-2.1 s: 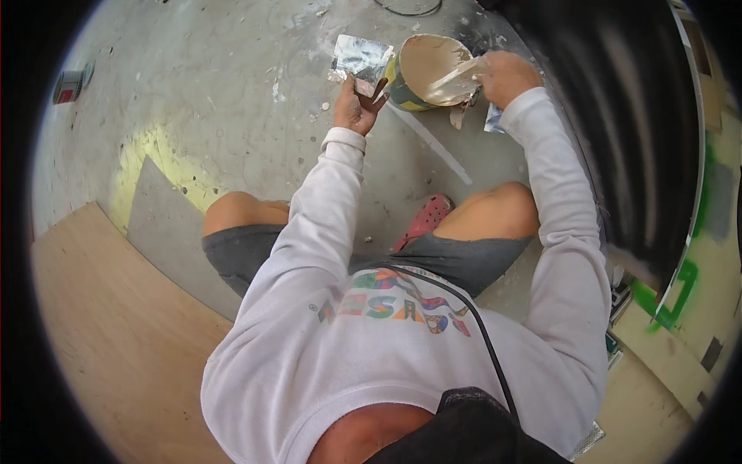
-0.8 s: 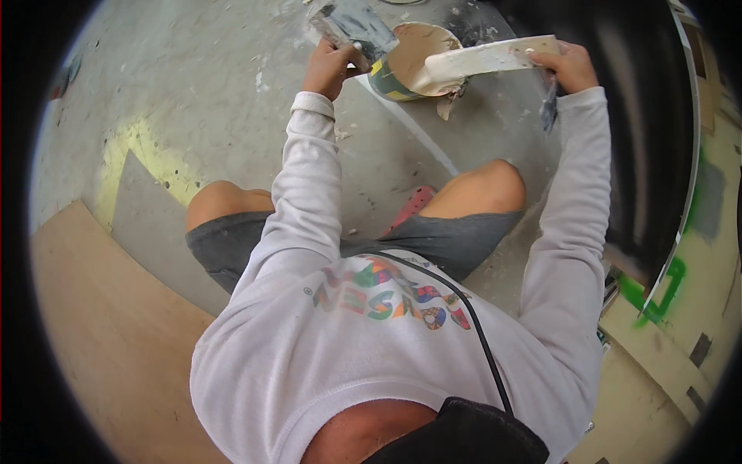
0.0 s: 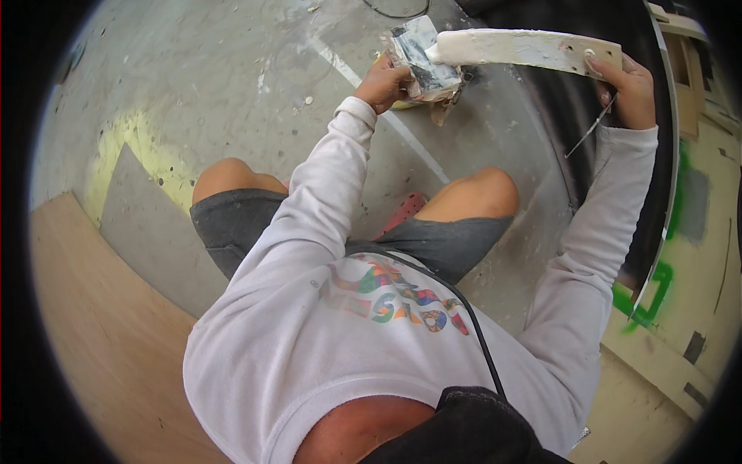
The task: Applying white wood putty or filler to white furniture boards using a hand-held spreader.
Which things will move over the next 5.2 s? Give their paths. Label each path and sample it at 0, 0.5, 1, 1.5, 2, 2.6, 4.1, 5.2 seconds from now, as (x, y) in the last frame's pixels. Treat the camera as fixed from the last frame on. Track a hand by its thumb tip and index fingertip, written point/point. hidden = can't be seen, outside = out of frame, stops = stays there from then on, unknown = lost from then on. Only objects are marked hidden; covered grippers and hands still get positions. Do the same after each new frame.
wide metal scraper with wooden grip: (423, 56) (423, 56) (419, 51) (444, 40) (566, 39) hidden (682, 363) (684, 299)
small metal putty spreader: (589, 129) (551, 110) (515, 95) (488, 55) (537, 152) (709, 360) hidden (690, 321)
flat wooden stirring stick: (527, 49) (507, 46) (469, 57) (469, 57) (469, 57) (469, 57) hidden hidden
left hand: (411, 74)/(416, 54) (416, 72)/(417, 50) (407, 71)/(414, 46) (417, 56)/(426, 36) (555, 61)/(549, 26) unknown
right hand: (595, 58)/(590, 54) (551, 46)/(551, 42) (512, 61)/(510, 61) (489, 80)/(489, 65) (546, 172)/(549, 155) (698, 384)/(701, 371) (644, 385)/(654, 377) (685, 329)/(690, 325)

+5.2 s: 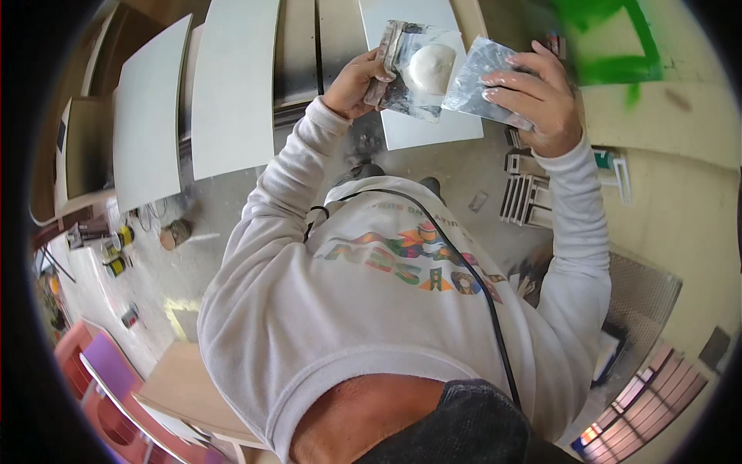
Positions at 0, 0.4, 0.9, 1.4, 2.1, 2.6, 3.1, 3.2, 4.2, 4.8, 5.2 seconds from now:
wide metal scraper with wooden grip: (417, 70) (338, 29) (331, 79) (342, 85) (336, 75) (326, 45) (333, 52) (337, 50) (315, 81) (367, 16) (367, 43)
small metal putty spreader: (489, 84) (470, 20) outside outside (377, 11) outside (392, 19) (395, 25) outside (403, 5) (459, 19)
left hand: (383, 78)/(405, 60) (334, 49)/(332, 33) (334, 91)/(330, 85) (341, 97)/(341, 90) (339, 83)/(336, 77) (332, 57)/(326, 49) (338, 63)/(332, 57) (342, 62)/(337, 56) (320, 94)/(314, 88) (375, 32)/(376, 28) (372, 59)/(367, 50)
right hand: (505, 112)/(498, 95) (480, 23)/(472, 14) outside outside (385, 5)/(375, 5) outside (402, 13)/(392, 13) (404, 25)/(391, 23) outside (422, 5)/(410, 3) (468, 24)/(458, 18)

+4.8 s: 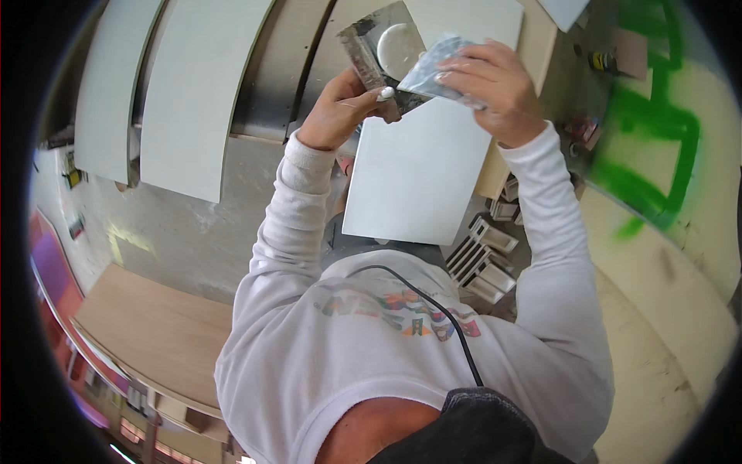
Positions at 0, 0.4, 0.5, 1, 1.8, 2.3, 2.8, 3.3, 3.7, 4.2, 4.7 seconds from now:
wide metal scraper with wooden grip: (386, 56) (366, 97) (365, 105) (355, 115) (349, 121) (348, 121) (352, 124) (345, 125) (351, 122) (353, 128) (353, 132)
small metal putty spreader: (443, 70) (510, 89) (506, 73) (516, 94) (431, 41) (517, 107) (507, 83) (480, 86) (480, 77) (481, 68) (451, 42)
left hand: (383, 89)/(390, 78) (361, 128)/(362, 106) (356, 135)/(358, 115) (340, 144)/(345, 124) (342, 150)/(344, 131) (336, 150)/(340, 132) (337, 156)/(342, 137) (336, 158)/(341, 140) (342, 159)/(346, 139) (342, 161)/(346, 139) (347, 166)/(351, 146)
right hand: (471, 83)/(455, 75) (516, 100)/(510, 86) (515, 87)/(509, 72) (525, 81)/(526, 84) (442, 52)/(440, 48) (522, 101)/(526, 98) (512, 78)/(519, 77) (492, 99)/(481, 82) (471, 39)/(468, 36) (490, 50)/(493, 56) (455, 48)/(458, 47)

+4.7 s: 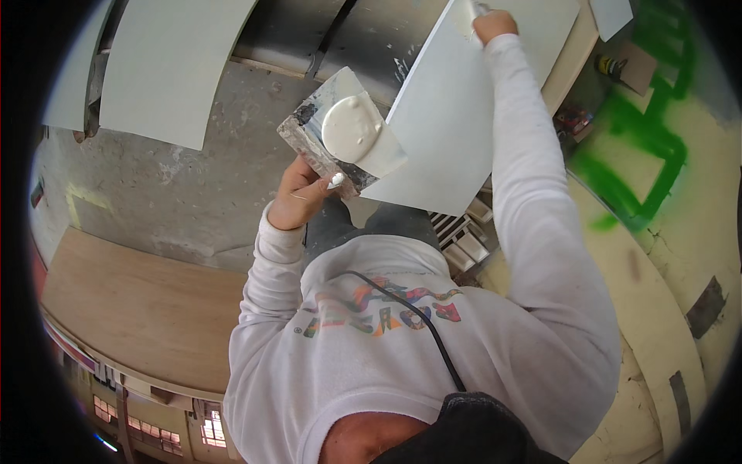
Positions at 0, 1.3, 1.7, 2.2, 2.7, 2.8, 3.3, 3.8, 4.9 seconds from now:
wide metal scraper with wooden grip: (343, 132) (347, 135) (340, 130) (351, 136) (344, 138) (343, 138) (333, 148) (338, 140) (347, 137)
small metal putty spreader: (477, 14) (488, 46) (411, 62) (492, 114) (497, 116) (489, 115) (507, 106) (511, 79) (498, 86)
left hand: (335, 180)/(339, 148) (334, 178)/(339, 148) (333, 179)/(335, 150) (335, 183)/(340, 149) (328, 188)/(335, 154) (328, 189)/(333, 154) (321, 195)/(325, 162) (323, 187)/(326, 153) (329, 187)/(335, 152)
right hand: (481, 23)/(482, 20) (483, 51)/(487, 51) (432, 76)/(430, 64) (519, 104)/(512, 103) (514, 106)/(510, 103) (511, 105)/(507, 103) (523, 99)/(520, 99) (532, 88)/(525, 87) (497, 104)/(503, 90)

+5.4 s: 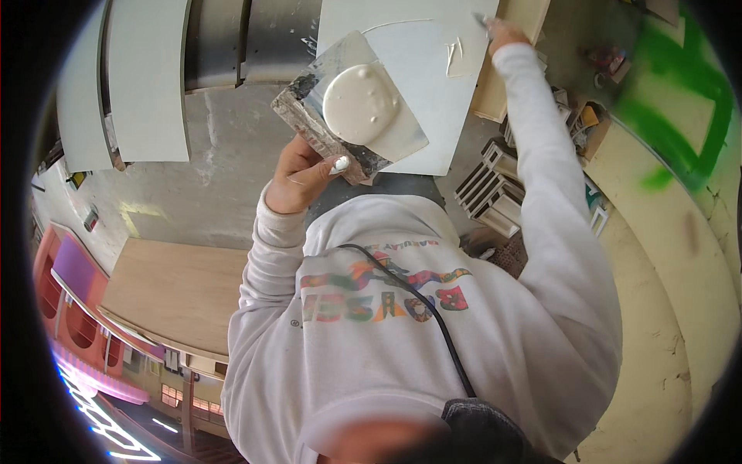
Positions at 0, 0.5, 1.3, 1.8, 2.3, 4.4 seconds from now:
wide metal scraper with wooden grip: (351, 107) (342, 110) (333, 112) (327, 118) (320, 124) (354, 94)
small metal putty spreader: (482, 23) (496, 68) (499, 40) (470, 22) (442, 12) (506, 35)
left hand: (338, 162)/(343, 124) (329, 164)/(335, 127) (329, 161)/(330, 137) (322, 169)/(321, 142) (325, 172)/(316, 145) (355, 143)/(357, 109)
right hand: (493, 29)/(489, 23) (497, 65)/(498, 67) (502, 49)/(503, 41) (461, 27)/(467, 29) (446, 17)/(451, 17) (499, 64)/(504, 48)

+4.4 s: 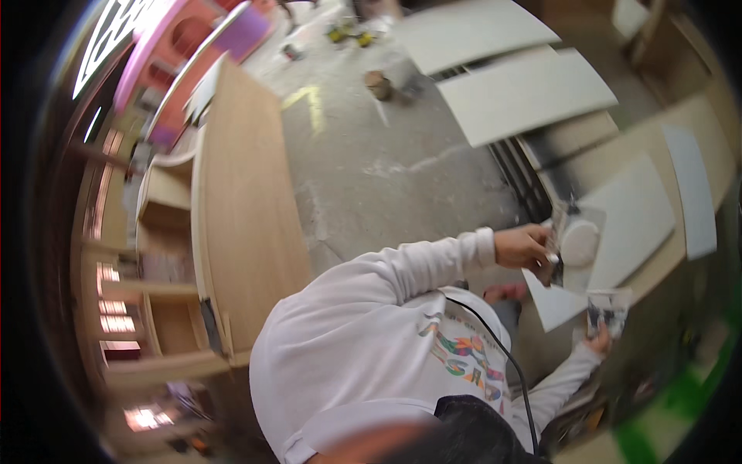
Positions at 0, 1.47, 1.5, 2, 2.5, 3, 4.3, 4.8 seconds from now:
wide metal scraper with wooden grip: (576, 245) (606, 232) (602, 234) (571, 239) (534, 242) (534, 206) (599, 193) (619, 198)
small metal putty spreader: (607, 312) (614, 249) (613, 247) (616, 261) (635, 256) (632, 250) (605, 264) (601, 294)
left hand: (555, 260)/(565, 252) (588, 269)/(596, 253) (586, 269)/(594, 253) (553, 259)/(566, 240) (505, 255)/(527, 237) (513, 220)/(527, 200) (584, 187)/(595, 188) (613, 186)/(621, 186)
right hand: (588, 325)/(600, 319) (616, 257)/(612, 252) (616, 253)/(612, 248) (616, 283)/(630, 274) (632, 265)/(638, 254) (630, 264)/(631, 254) (603, 277)/(612, 260) (595, 303)/(600, 292)

